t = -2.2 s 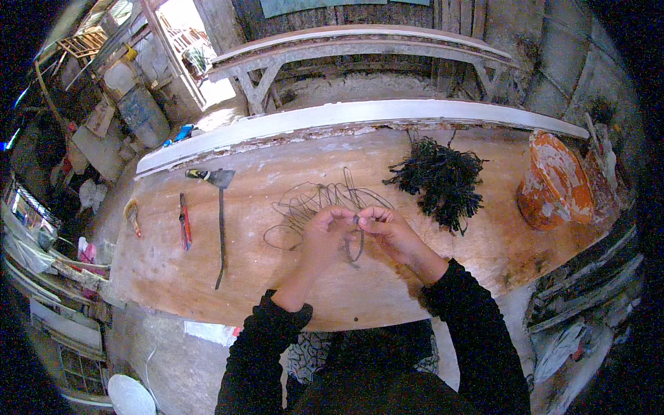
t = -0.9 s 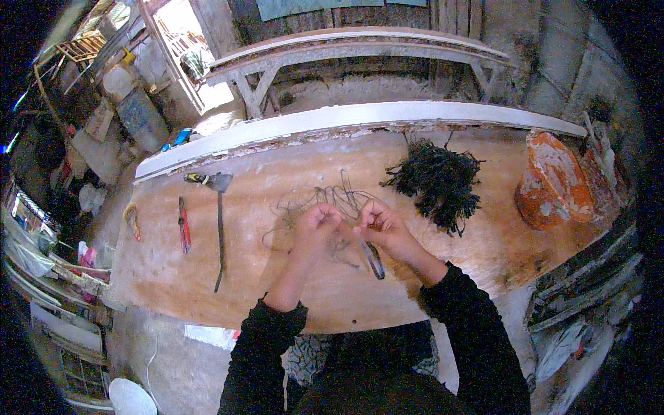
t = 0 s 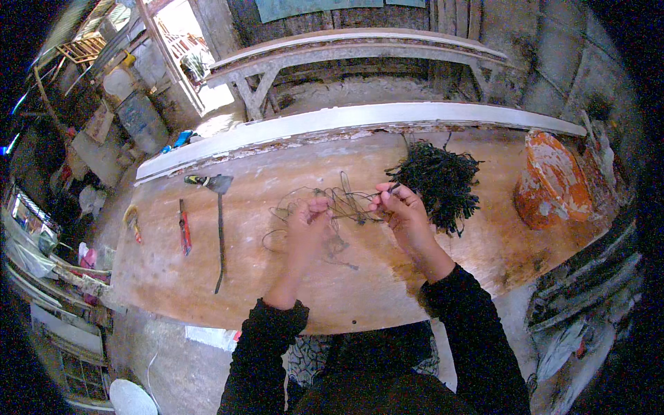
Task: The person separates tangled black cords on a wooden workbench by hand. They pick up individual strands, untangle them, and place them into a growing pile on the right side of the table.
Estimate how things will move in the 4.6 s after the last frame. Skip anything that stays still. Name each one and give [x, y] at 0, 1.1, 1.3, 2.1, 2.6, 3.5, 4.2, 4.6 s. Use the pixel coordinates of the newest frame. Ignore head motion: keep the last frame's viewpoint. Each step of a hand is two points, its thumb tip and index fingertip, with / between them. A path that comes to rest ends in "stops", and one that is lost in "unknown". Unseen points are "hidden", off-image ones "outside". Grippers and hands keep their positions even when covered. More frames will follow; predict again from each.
short black plastic cord: [373, 195] [377, 197] [346, 210] [364, 220] [378, 194] [368, 224] [347, 206] [328, 227]
left hand: [328, 213]/[324, 199] [342, 225]/[336, 217] [308, 203]/[305, 202] [356, 234]/[343, 210] [341, 226]/[334, 218] [346, 227]/[345, 224] [312, 204]/[310, 205] [309, 202]/[310, 204]
right hand: [384, 195]/[376, 190] [385, 192]/[384, 183] [363, 218]/[364, 215] [371, 207]/[371, 207] [381, 190]/[382, 184] [366, 216]/[371, 213] [371, 211]/[370, 204] [350, 261]/[342, 257]

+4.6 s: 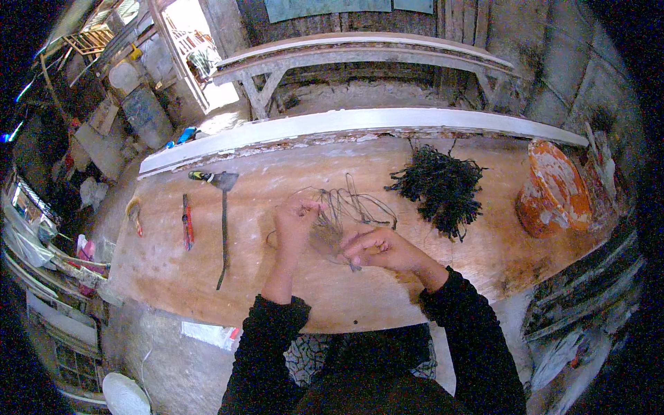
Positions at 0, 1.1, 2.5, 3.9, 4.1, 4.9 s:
short black plastic cord: [334, 230] [352, 206] [381, 205] [387, 219] [385, 205] [354, 224]
left hand: [315, 205]/[317, 207] [322, 209]/[322, 206] [348, 229]/[345, 228] [378, 259]/[375, 259] [358, 236]/[355, 235] [331, 214]/[331, 212]
right hand: [356, 265]/[348, 260] [378, 209]/[377, 208] [389, 198]/[389, 196] [385, 199]/[382, 192] [387, 198]/[389, 195] [364, 230]/[365, 228]

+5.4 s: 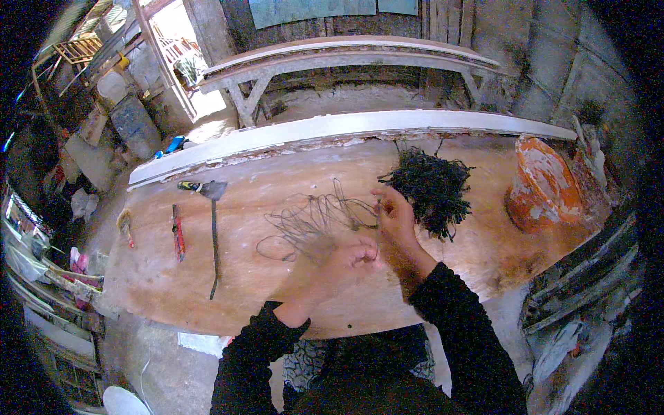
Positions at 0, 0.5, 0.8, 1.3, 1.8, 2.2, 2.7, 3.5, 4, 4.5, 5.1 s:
short black plastic cord: [378, 220] [372, 209] [345, 216] [317, 240] [316, 241] [359, 221] [355, 222] hidden hidden hidden hidden
long wide black plastic strip: [215, 246] [215, 246] [215, 246] [215, 246] [215, 246] [215, 246] [217, 245] [337, 215] [354, 217] stops
left hand: [377, 266]/[374, 264] [341, 233]/[341, 231] [299, 208]/[301, 210] [286, 202]/[288, 206] [281, 199]/[285, 203] [241, 207]/[234, 203] [221, 234]/[213, 227] [332, 206]/[335, 206] [351, 225]/[347, 228] stops
right hand: [376, 205]/[376, 201] [374, 204]/[375, 201] [359, 218]/[360, 218] [337, 254]/[339, 254] [335, 257]/[336, 257] [362, 218]/[364, 217] [358, 218]/[360, 214] [359, 214]/[354, 210] [355, 222]/[354, 218] [358, 219]/[358, 222] [358, 223]/[359, 219]

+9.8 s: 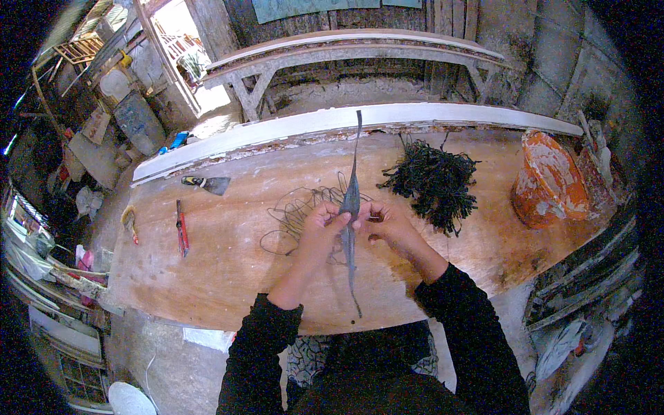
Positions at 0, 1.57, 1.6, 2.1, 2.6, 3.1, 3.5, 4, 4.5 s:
left hand: [347, 216]/[343, 216] [340, 216]/[337, 219] [340, 216]/[337, 218] [352, 220]/[352, 217] [352, 221]/[352, 219] [351, 226]/[353, 218] [351, 227]/[354, 219] [353, 222]/[357, 219] [345, 221]/[350, 215]

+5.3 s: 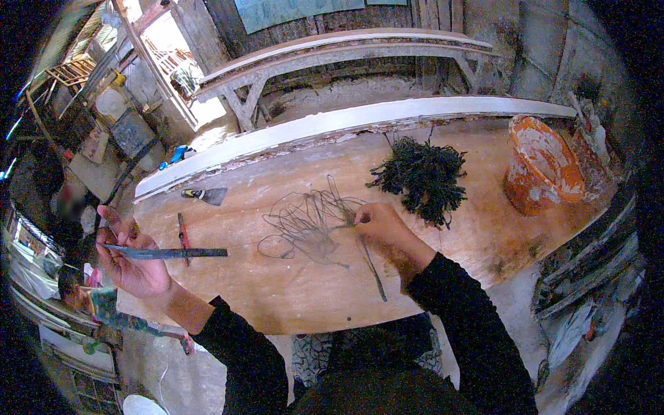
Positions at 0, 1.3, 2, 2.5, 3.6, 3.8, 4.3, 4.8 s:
long wide black plastic strip: [116, 247] [163, 246] [292, 202] [222, 204] [344, 212] stops
left hand: [100, 248]/[102, 236] [149, 230]/[156, 212] [290, 189]/[292, 183] [206, 198]/[211, 192] [348, 221]/[345, 209] [344, 219]/[343, 215] [347, 222]/[348, 218] [346, 221]/[347, 218]
right hand: [358, 229]/[360, 228] [369, 211]/[371, 205] [337, 267]/[332, 267] [374, 287]/[374, 290] [353, 214]/[353, 214] [354, 217]/[358, 218] stops

